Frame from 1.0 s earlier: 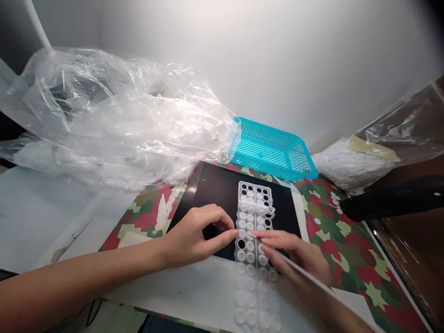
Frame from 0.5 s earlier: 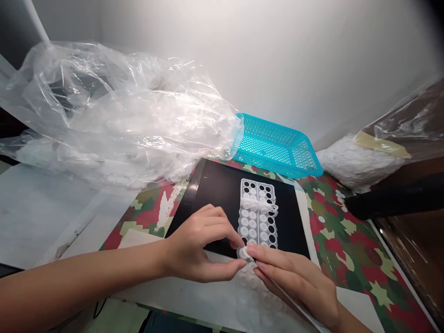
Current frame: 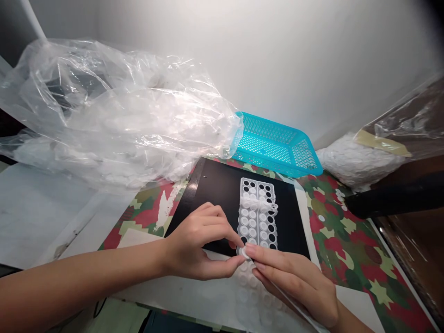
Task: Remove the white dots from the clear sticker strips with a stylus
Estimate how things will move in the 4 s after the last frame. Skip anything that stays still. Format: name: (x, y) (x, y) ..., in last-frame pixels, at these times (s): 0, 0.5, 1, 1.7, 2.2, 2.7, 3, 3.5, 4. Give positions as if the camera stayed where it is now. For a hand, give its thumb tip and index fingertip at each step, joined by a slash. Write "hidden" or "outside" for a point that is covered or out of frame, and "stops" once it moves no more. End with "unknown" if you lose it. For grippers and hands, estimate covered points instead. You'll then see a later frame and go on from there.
white stylus: (290, 300) (290, 301) (291, 301) outside outside (326, 284) (321, 276) (324, 282) (313, 250)
left hand: (240, 255)/(242, 252) (240, 255)/(244, 251) (239, 253)/(244, 251) (229, 236)/(238, 242) (231, 236)/(241, 242) (233, 284)/(260, 260) (233, 309)/(262, 261) (236, 278)/(252, 252) (244, 262)/(238, 263)
right hand: (260, 273)/(253, 261) (260, 277)/(252, 263) (261, 276)/(252, 262) (407, 237)/(405, 239) (430, 244)/(424, 245) (268, 256)/(265, 249) (265, 246)/(264, 249) (272, 245)/(264, 240) (297, 220)/(291, 215)

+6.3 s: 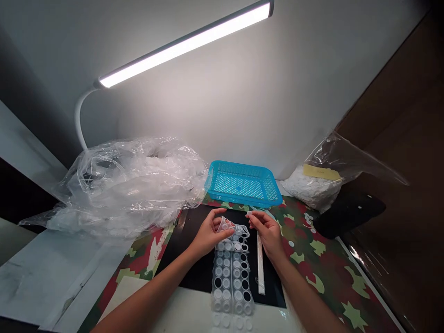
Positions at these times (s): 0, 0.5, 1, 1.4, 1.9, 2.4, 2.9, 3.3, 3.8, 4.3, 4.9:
right hand: (250, 215)/(248, 213) (239, 227)/(236, 227) (241, 223)/(240, 225) (257, 213)/(254, 214) (237, 230)/(233, 229) (242, 223)/(240, 225) (260, 214)/(257, 213) (237, 234)/(231, 228) (246, 220)/(244, 220) (237, 229)/(232, 225) (239, 225)/(237, 225)

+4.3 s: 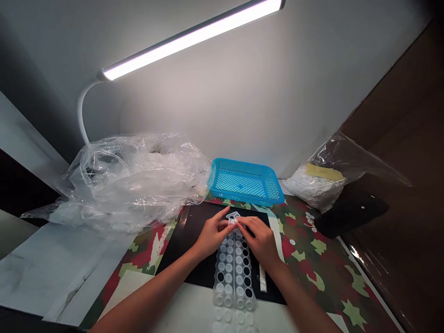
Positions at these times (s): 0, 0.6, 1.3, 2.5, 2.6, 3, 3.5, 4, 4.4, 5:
right hand: (239, 226)/(234, 222) (242, 222)/(239, 222) (246, 223)/(243, 219) (258, 212)/(256, 211) (259, 212)/(257, 212) (240, 228)/(235, 223) (250, 215)/(248, 216) (243, 225)/(241, 222) (240, 229)/(237, 223) (246, 220)/(246, 220)

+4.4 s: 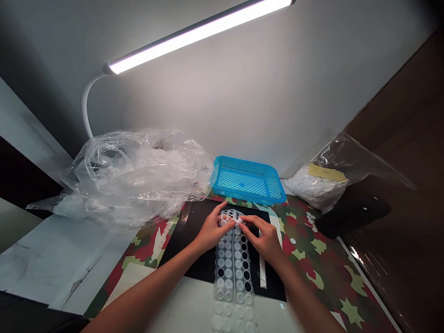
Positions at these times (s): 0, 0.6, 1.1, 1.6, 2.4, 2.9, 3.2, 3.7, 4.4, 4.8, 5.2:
left hand: (236, 222)/(228, 201) (239, 227)/(235, 207) (238, 224)/(232, 205) (237, 229)/(228, 200) (239, 231)/(230, 200) (239, 227)/(231, 202) (238, 226)/(231, 203) (238, 231)/(233, 203) stops
right hand: (242, 226)/(239, 220) (248, 217)/(248, 218) (271, 202)/(267, 201) (268, 190)/(262, 187) (247, 222)/(244, 224) (258, 217)/(254, 216) (239, 227)/(232, 223) (241, 229)/(233, 225) (245, 229)/(243, 231) (245, 231)/(240, 229) (250, 225)/(244, 222)

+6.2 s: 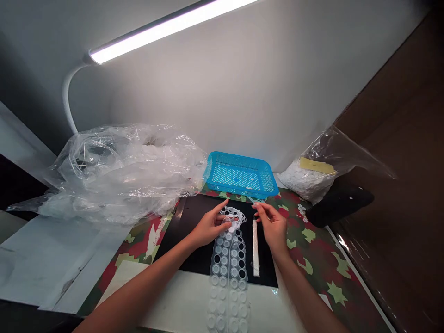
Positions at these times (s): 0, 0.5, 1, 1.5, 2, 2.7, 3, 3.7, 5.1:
clear sticker strip with white dots: (230, 263) (229, 263) (229, 263) (229, 263) (229, 262) (230, 261) (230, 261) (229, 258) (232, 253)
right hand: (259, 206)/(253, 203) (236, 219)/(231, 217) (239, 220)/(233, 215) (235, 225)/(227, 218) (235, 224)/(227, 218) (236, 220)/(230, 217) (259, 210)/(253, 205) (240, 218)/(235, 216) (247, 214)/(243, 209)

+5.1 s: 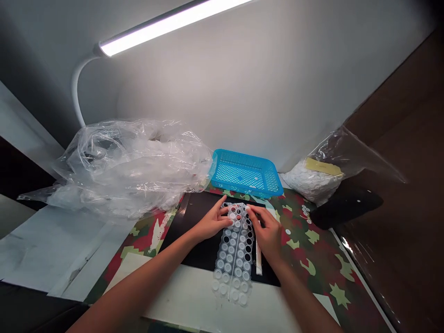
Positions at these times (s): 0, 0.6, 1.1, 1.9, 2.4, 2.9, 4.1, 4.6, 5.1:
left hand: (236, 221)/(228, 193) (237, 226)/(228, 192) (236, 225)/(228, 192) (232, 206)/(224, 192) (239, 219)/(239, 217) (239, 221)/(242, 223) (239, 217)/(241, 215) (241, 220)/(241, 216) (237, 214)/(233, 207)
right hand: (251, 212)/(247, 207) (240, 216)/(236, 217) (266, 193)/(263, 191) (245, 218)/(248, 211) (249, 218)/(253, 198) (244, 220)/(241, 214) (246, 222)/(240, 217) (265, 207)/(261, 209) (243, 226)/(237, 223)

